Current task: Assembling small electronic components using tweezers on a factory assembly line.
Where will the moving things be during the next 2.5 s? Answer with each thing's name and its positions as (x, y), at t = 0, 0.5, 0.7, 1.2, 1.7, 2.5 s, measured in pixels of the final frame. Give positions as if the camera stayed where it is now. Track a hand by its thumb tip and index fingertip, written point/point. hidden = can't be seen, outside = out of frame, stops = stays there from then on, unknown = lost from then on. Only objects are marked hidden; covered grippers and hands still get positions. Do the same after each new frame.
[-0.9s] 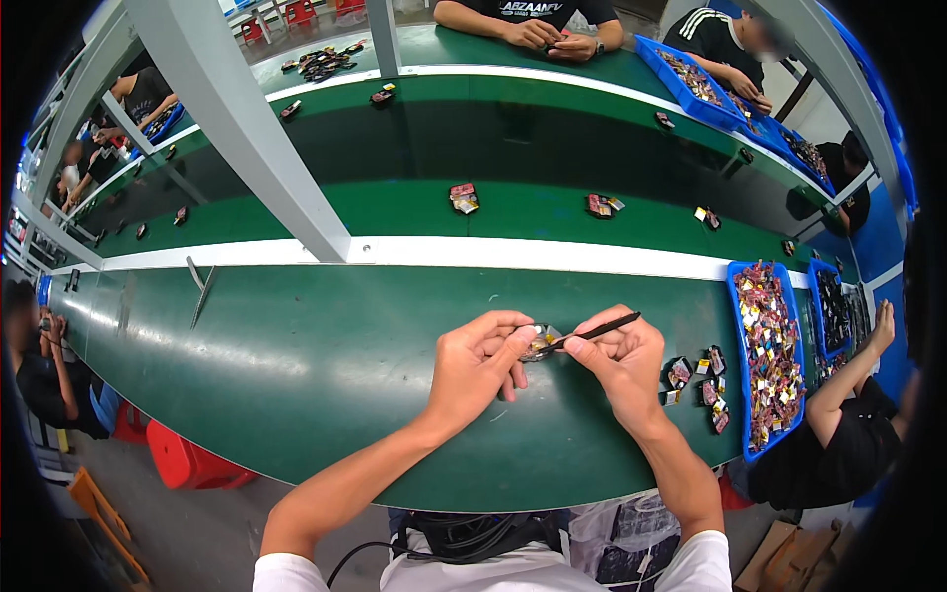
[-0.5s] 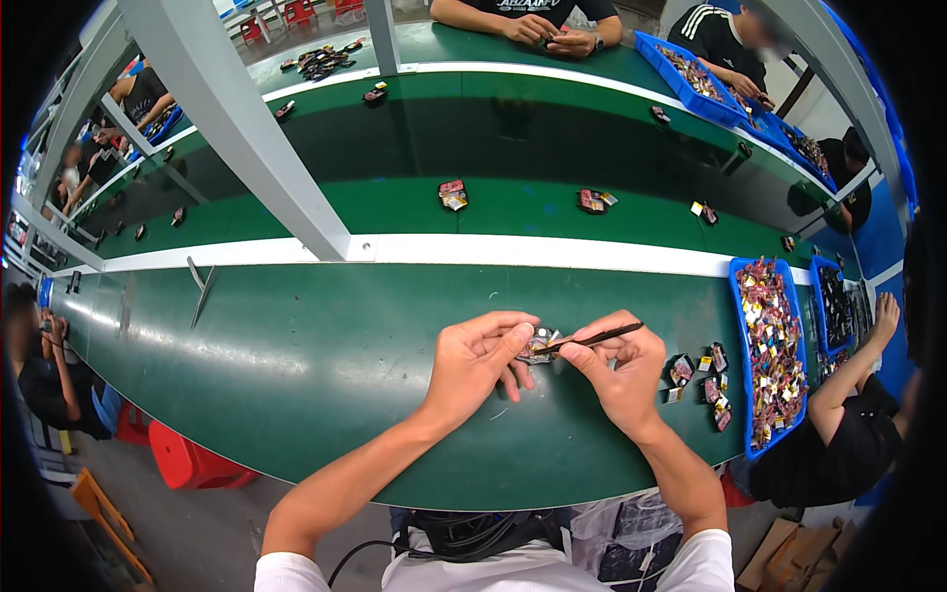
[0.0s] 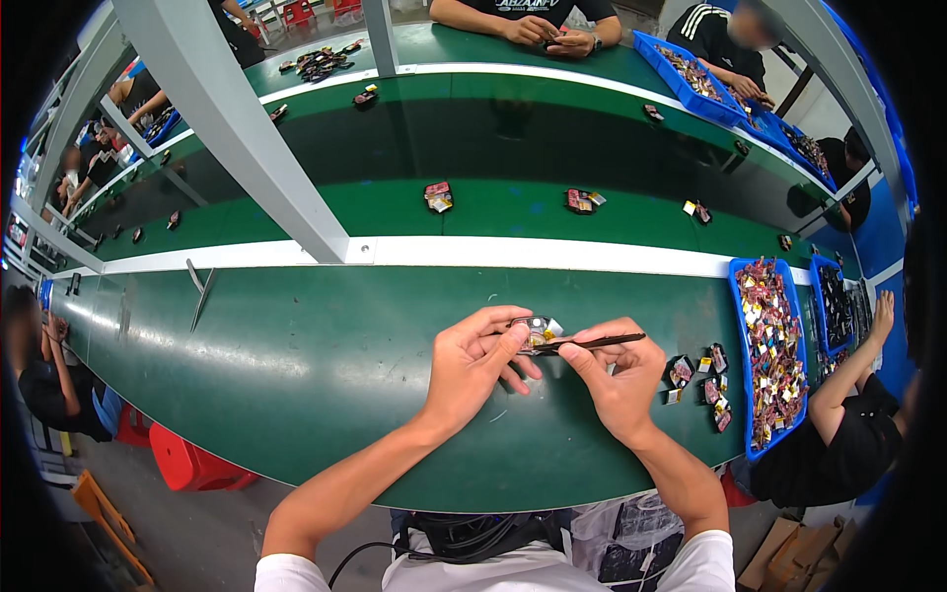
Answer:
black tweezers: (592, 343) (592, 340) (590, 346) (587, 362) (576, 366) (572, 335)
small black electronic module with yellow-silver battery: (539, 334) (537, 335) (535, 334) (534, 338) (528, 341) (433, 186)
left hand: (521, 327)/(531, 313) (522, 329)/(529, 314) (519, 327)/(527, 312) (521, 331)/(527, 320) (522, 333)/(523, 323) (506, 181)/(495, 181)
right hand: (567, 346)/(578, 336) (564, 347)/(576, 334) (563, 351)/(576, 338) (557, 362)/(568, 358) (549, 366)/(556, 363) (554, 338)/(568, 326)

